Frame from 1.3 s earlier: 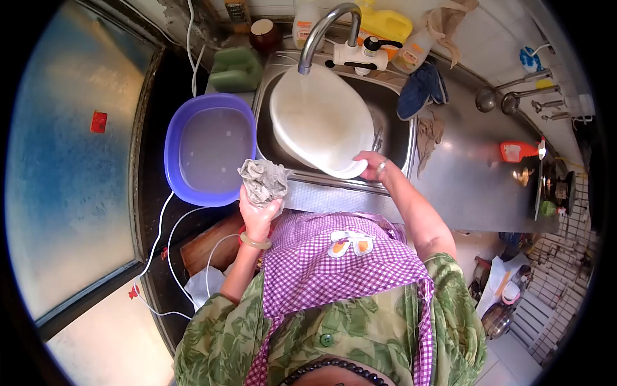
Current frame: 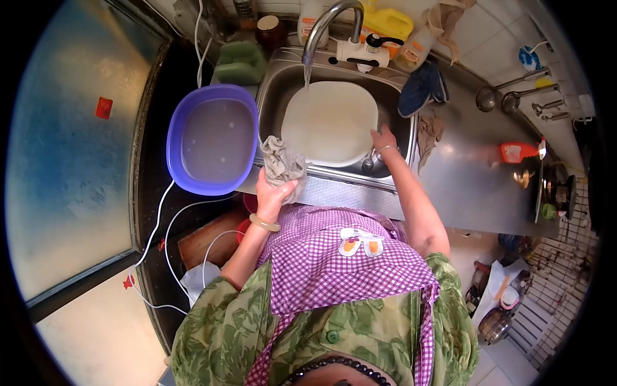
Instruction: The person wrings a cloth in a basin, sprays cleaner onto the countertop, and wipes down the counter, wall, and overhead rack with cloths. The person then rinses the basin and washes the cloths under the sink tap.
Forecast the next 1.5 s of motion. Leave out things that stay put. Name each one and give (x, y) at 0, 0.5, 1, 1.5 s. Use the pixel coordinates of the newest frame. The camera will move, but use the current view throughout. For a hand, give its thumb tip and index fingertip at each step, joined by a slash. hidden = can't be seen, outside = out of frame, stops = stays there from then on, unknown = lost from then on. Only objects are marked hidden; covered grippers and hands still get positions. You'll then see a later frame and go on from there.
crumpled light grey cloth: (282, 166) (332, 157) (335, 130) (339, 136)
left hand: (294, 180)/(280, 162) (335, 160)/(346, 153) (354, 147)/(345, 132) (352, 148)/(341, 133)
right hand: (372, 130)/(380, 121) (334, 133)/(319, 122) (324, 117)/(326, 106) (330, 118)/(331, 112)

